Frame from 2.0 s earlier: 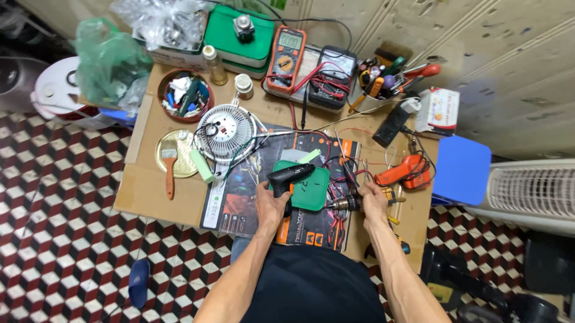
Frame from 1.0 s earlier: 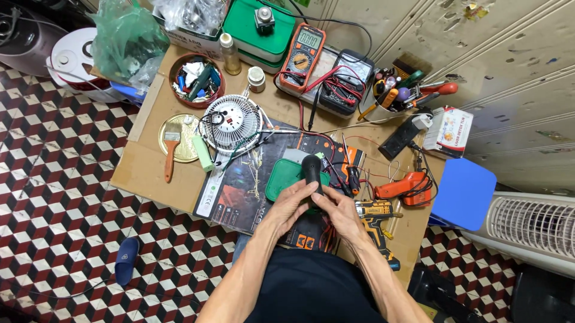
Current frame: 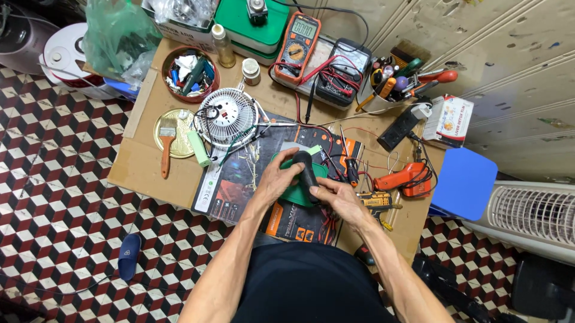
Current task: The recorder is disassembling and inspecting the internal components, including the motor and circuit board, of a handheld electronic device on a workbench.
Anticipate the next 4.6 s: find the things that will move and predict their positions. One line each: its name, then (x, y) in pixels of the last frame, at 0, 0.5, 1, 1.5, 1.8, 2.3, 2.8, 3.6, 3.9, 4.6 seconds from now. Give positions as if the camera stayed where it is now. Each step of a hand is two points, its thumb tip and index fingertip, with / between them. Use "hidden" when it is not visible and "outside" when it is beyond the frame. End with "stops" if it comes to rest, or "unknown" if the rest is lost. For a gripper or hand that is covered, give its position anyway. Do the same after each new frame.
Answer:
left hand: (302, 168)/(299, 151) (310, 180)/(312, 180) (308, 181)/(310, 173) (301, 172)/(306, 168) (299, 175)/(302, 166) (301, 181)/(299, 170) (305, 187)/(299, 173) (309, 189)/(296, 175) (311, 193)/(297, 177) (312, 202)/(299, 175)
right hand: (313, 189)/(310, 179) (314, 191)/(307, 183) (311, 192)/(309, 170) (311, 180)/(311, 171) (309, 175)/(311, 161) (308, 165)/(308, 152) (309, 169)/(306, 155) (308, 171)/(310, 155) (310, 173)/(312, 157) (304, 186)/(314, 164)

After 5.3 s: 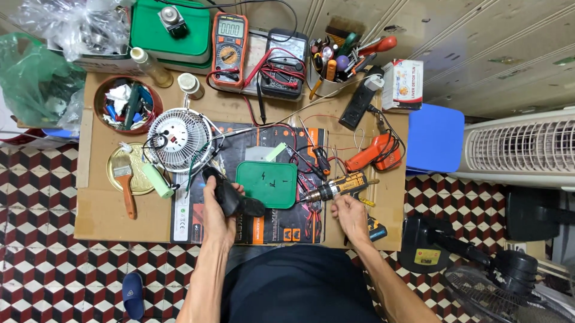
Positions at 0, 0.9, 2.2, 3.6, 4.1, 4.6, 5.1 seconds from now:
black cordless electric screwdriver: (230, 197) (253, 186) (242, 167) (265, 183) (269, 194) (273, 201) (272, 203)
red-handled cutting pliers: (314, 218) (313, 214) (296, 190) (312, 221) stops
left hand: (208, 179)/(232, 184) (241, 177)/(246, 173) (227, 163)/(233, 152) (256, 182)/(259, 170) (261, 191)/(262, 175) (272, 202)/(274, 184) (267, 204)/(272, 185)
right hand: (336, 199)/(332, 202) (305, 221)/(329, 215) (292, 197)/(294, 189) (277, 202)/(273, 178) (272, 179)/(273, 169) (265, 194)/(266, 179) (266, 191)/(267, 180)

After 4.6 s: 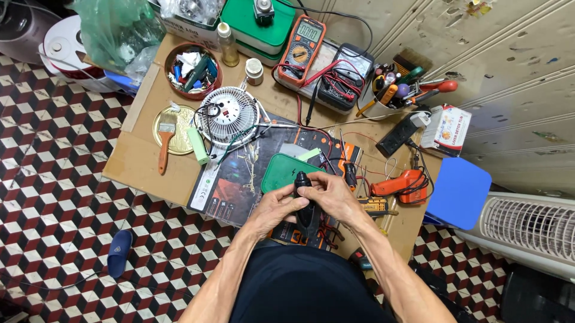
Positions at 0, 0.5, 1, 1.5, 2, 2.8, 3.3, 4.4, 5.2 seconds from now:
black cordless electric screwdriver: (305, 201) (304, 202) (305, 201) (300, 208) (301, 204) (282, 191) (281, 190) (267, 200) (251, 205)
left hand: (305, 201)/(309, 186) (302, 201)/(308, 186) (302, 202)/(306, 183) (297, 203)/(301, 187) (296, 198)/(305, 186) (265, 169)/(285, 166) (261, 167)/(290, 172) (249, 171)/(267, 172) (213, 183)/(247, 170)
right hand: (301, 192)/(303, 179) (304, 189)/(305, 180) (302, 192)/(304, 180) (299, 193)/(300, 187) (301, 190)/(302, 183) (295, 219)/(304, 187) (293, 219)/(302, 188) (302, 233)/(325, 189) (296, 213)/(294, 204)

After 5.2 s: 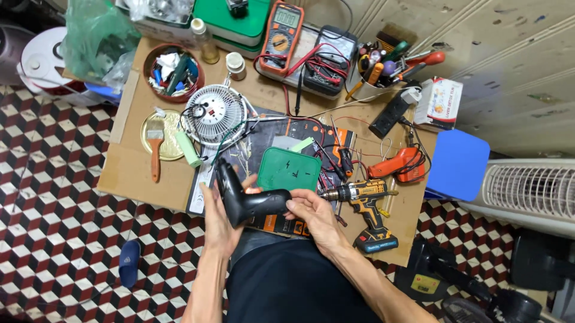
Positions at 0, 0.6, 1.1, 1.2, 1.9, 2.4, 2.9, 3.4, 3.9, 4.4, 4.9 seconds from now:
black cordless electric screwdriver: (244, 201) (254, 194) (257, 191) stops
yellow and black cordless drill: (367, 197) (367, 197) (367, 197) (369, 193) (392, 215) (350, 190) (339, 184) (329, 184) (324, 181) (326, 182) (328, 184)
left hand: (201, 184)/(236, 167) (253, 186)/(247, 183) (257, 183)/(249, 179) (258, 184)/(251, 182) (261, 185)/(235, 178) (265, 187)/(243, 187) stops
right hand: (291, 203)/(289, 195) (361, 191)/(361, 193) (369, 212)/(371, 208) (376, 212)/(390, 205) (385, 243)/(391, 234) (347, 211)/(349, 195) (336, 205)/(336, 191) (332, 207)/(334, 190) (327, 203)/(318, 185) (328, 205)/(322, 187) (327, 205)/(323, 188)

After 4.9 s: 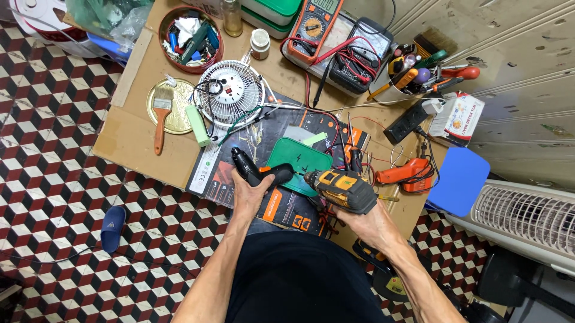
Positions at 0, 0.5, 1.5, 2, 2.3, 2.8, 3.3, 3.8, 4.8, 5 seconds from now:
black cordless electric screwdriver: (260, 175) (259, 173) (260, 169) (263, 169) (261, 169) (266, 169) (260, 170) (255, 166) (256, 168) (262, 162)
yellow and black cordless drill: (345, 191) (346, 192) (382, 211) stops
left hand: (272, 176)/(247, 170) (273, 175)/(247, 169) (272, 169)/(248, 166) (275, 169)/(252, 166) (275, 168)/(250, 166) (278, 168)/(251, 164) (239, 155)/(250, 154) (238, 160)/(253, 156) (234, 154)/(258, 152) (247, 156)/(260, 150)
right hand: (335, 209)/(333, 191) (335, 211)/(333, 194) (381, 216)/(375, 217) (306, 171)/(306, 158) (300, 166)/(299, 164) (308, 159)/(309, 157) (285, 183)/(279, 160) (275, 186)/(271, 167) (273, 191)/(271, 163) (263, 186)/(274, 159)

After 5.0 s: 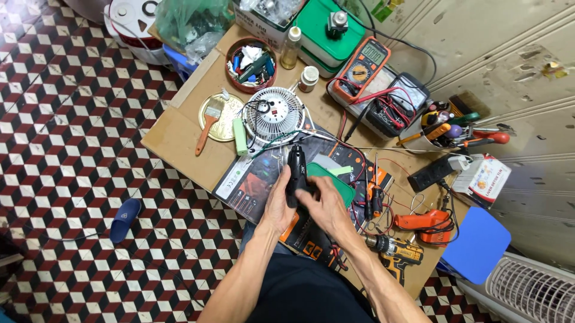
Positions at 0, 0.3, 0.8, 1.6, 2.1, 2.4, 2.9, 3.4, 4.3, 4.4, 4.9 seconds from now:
black cordless electric screwdriver: (297, 177) (306, 179) (295, 181) (299, 185) (304, 184) (303, 185) (308, 191) (310, 194) stops
black plastic casing half: hidden hidden (330, 165) (375, 185) stops
left hand: (285, 169)/(297, 167) (296, 169)/(304, 163) (286, 163)/(298, 164) (276, 153)/(305, 163) (274, 155)/(306, 163) (276, 160)/(308, 167) (306, 190)/(306, 181) (305, 193)/(305, 185) stops
right hand: (295, 198)/(309, 177) (301, 185)/(314, 174) (320, 178)/(336, 170) (360, 182)/(346, 179) (347, 196)/(336, 180) (338, 196)/(335, 180) (343, 197)/(340, 182) (344, 200)/(340, 186) (352, 197)/(340, 184) (352, 198)/(340, 185) (353, 198)/(337, 189)

